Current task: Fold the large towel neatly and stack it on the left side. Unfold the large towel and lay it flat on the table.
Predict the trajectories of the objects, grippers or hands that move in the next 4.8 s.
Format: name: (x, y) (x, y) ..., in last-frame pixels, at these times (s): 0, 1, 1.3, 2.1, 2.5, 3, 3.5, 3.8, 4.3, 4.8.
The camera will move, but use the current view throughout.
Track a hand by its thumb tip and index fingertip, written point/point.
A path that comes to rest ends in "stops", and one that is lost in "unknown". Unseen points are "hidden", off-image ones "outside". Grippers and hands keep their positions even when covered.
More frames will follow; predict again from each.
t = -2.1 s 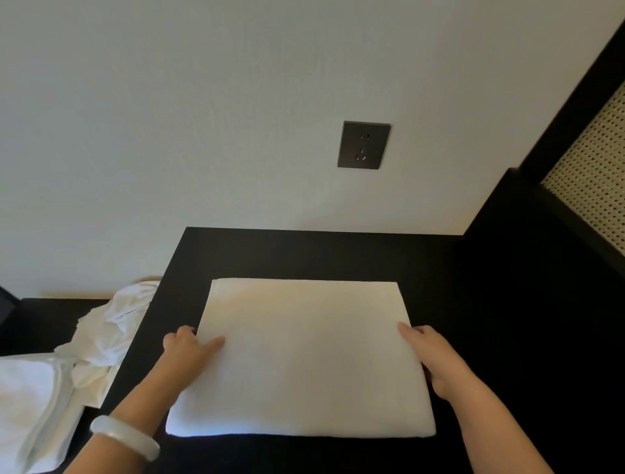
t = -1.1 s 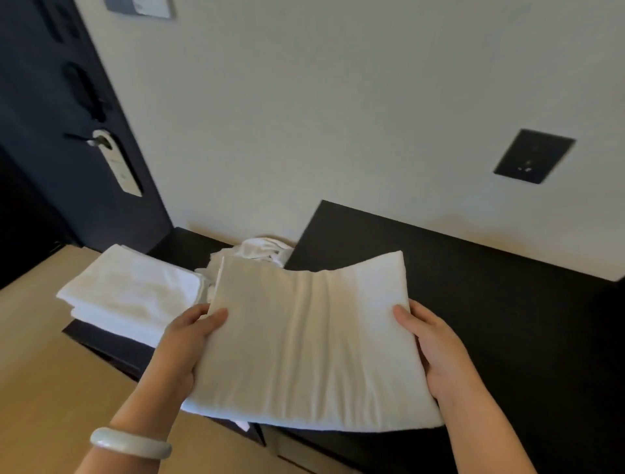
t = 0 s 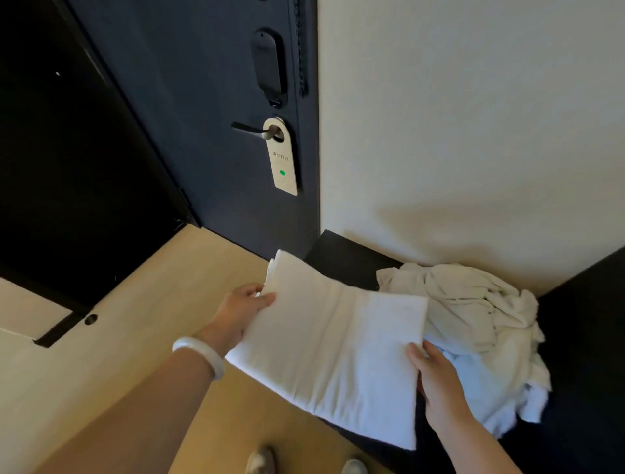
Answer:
folded white towel: (334, 347) (349, 336) (293, 277) stops
large loose white towel: (483, 327) (483, 327) (483, 327) (483, 324) (487, 321) (594, 283) outside outside outside outside
left hand: (278, 296)/(274, 292) (265, 299)/(266, 284) (278, 292)/(285, 275) (473, 360)/(483, 311) (460, 289)/(468, 281) (532, 200)/(536, 197) outside outside outside outside
right hand: (406, 344)/(406, 337) (386, 347)/(396, 346) (415, 360)/(422, 356) (494, 327)/(534, 322) (517, 312)/(525, 305) outside outside unknown

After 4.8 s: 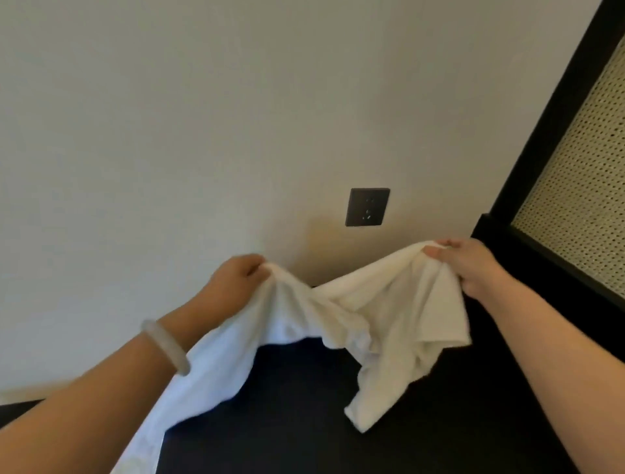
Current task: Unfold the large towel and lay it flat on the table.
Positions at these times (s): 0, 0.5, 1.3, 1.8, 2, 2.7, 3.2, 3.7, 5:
large loose white towel: (317, 318) (353, 321) (350, 318) (343, 312) (332, 313) (345, 310) (340, 331) (339, 328) (343, 336)
left hand: (264, 268)/(265, 282) (337, 282)/(334, 293) (316, 296)/(310, 298) (323, 325)/(310, 302) (272, 336)/(260, 317) (337, 283)/(332, 294) (381, 367)/(397, 352) (314, 315)/(310, 316) (423, 369)/(429, 377)
right hand: (422, 249)/(429, 247) (398, 323)/(395, 312) (429, 289)/(438, 297) (410, 319)/(409, 313) (399, 344)/(407, 332) (409, 326)/(410, 334) (385, 347)/(382, 349) (402, 319)/(400, 318) (421, 362)/(424, 359)

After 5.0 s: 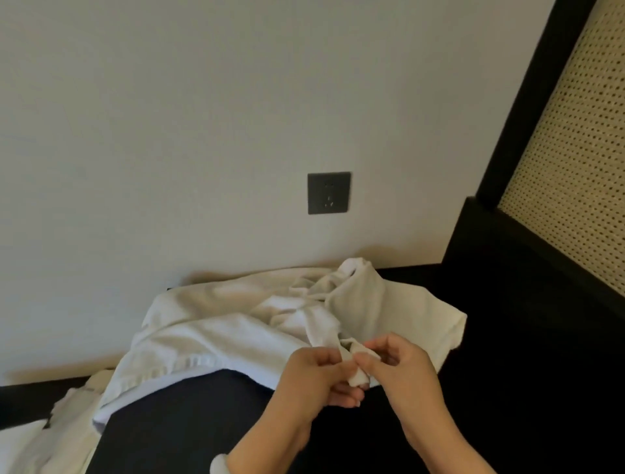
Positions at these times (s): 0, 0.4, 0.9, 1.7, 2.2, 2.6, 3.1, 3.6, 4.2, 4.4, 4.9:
large loose white towel: (278, 327) (292, 334) (308, 348) (326, 353) (327, 357) (329, 350) (331, 349) (343, 306) (310, 38) (298, 29) outside
left hand: (353, 364)/(359, 373) (411, 387)/(433, 395) (365, 391)/(379, 406) (378, 271)/(381, 272) (388, 334)/(391, 332) (380, 306)/(377, 302) (383, 284)/(383, 284) (337, 211)/(334, 213) outside outside outside
right hand: (356, 357)/(358, 353) (406, 392)/(403, 379) (536, 420)/(534, 409) (530, 424)/(525, 416) (527, 422)/(524, 412) (528, 422)/(526, 412) (527, 422)/(525, 411) (541, 309)/(539, 305) outside outside outside

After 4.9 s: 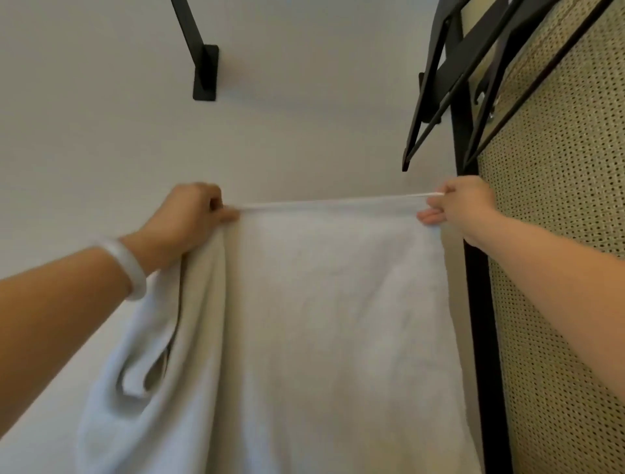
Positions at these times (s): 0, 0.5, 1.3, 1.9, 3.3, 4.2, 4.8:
large loose white towel: (303, 362) (317, 378) (315, 344) outside outside outside outside
left hand: (234, 214)/(218, 218) (227, 272)/(216, 278) (232, 229)/(239, 217) outside unknown
right hand: (435, 205)/(433, 196) (435, 257)/(439, 259) (443, 247)/(451, 246) outside unknown

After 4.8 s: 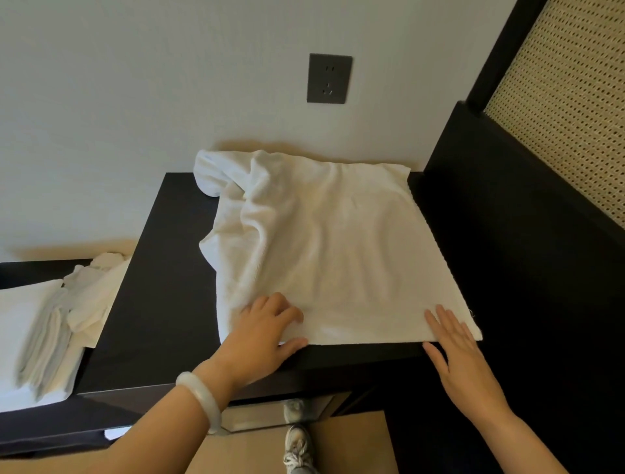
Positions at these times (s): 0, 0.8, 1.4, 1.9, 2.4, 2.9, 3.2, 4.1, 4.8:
large loose white towel: (330, 249) (338, 248) (342, 252) (330, 257) (319, 262) (322, 260) (319, 261) (297, 258) (297, 261)
left hand: (307, 339)/(304, 320) (233, 325)/(228, 291) (266, 268)/(267, 264) (175, 291)/(180, 270) (150, 402)/(159, 367) (229, 416)/(234, 364) (218, 386)/(239, 362) (122, 409)/(122, 388) (141, 415)/(138, 399)
right hand: (424, 347)/(427, 311) (319, 291)/(321, 270) (331, 285)/(334, 264) (328, 289)/(334, 264) (324, 291)/(334, 264) (319, 289)/(332, 265) (316, 292)/(333, 265) (292, 295)/(300, 264) (293, 296)/(301, 266)

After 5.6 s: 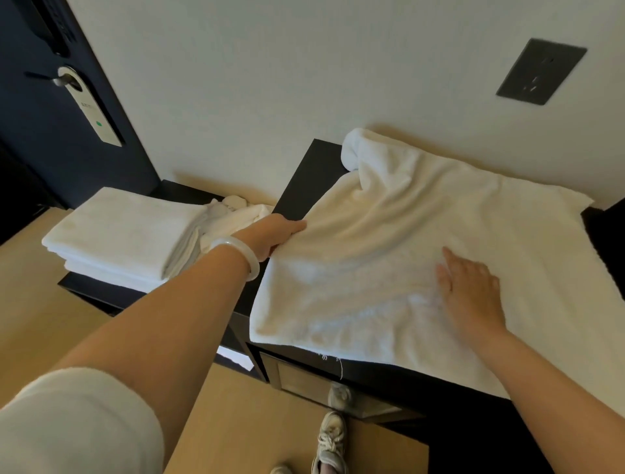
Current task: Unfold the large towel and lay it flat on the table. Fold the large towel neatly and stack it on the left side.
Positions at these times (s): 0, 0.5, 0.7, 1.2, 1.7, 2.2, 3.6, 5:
large loose white towel: (439, 259) (440, 256) (440, 258) (437, 269) (427, 266) (443, 271) (407, 270) (415, 275)
left hand: (306, 221)/(298, 236) (352, 259)/(331, 237) (315, 260)/(305, 230) (362, 282)/(359, 247) (370, 283)/(368, 248) (368, 284)/(367, 249) (480, 378)/(490, 353) (525, 408)/(522, 357)
right hand: (440, 266)/(447, 252) (434, 283)/(441, 256) (433, 283)/(443, 256) (486, 310)/(490, 281) (567, 351)/(579, 324) (420, 306)/(423, 275) outside outside

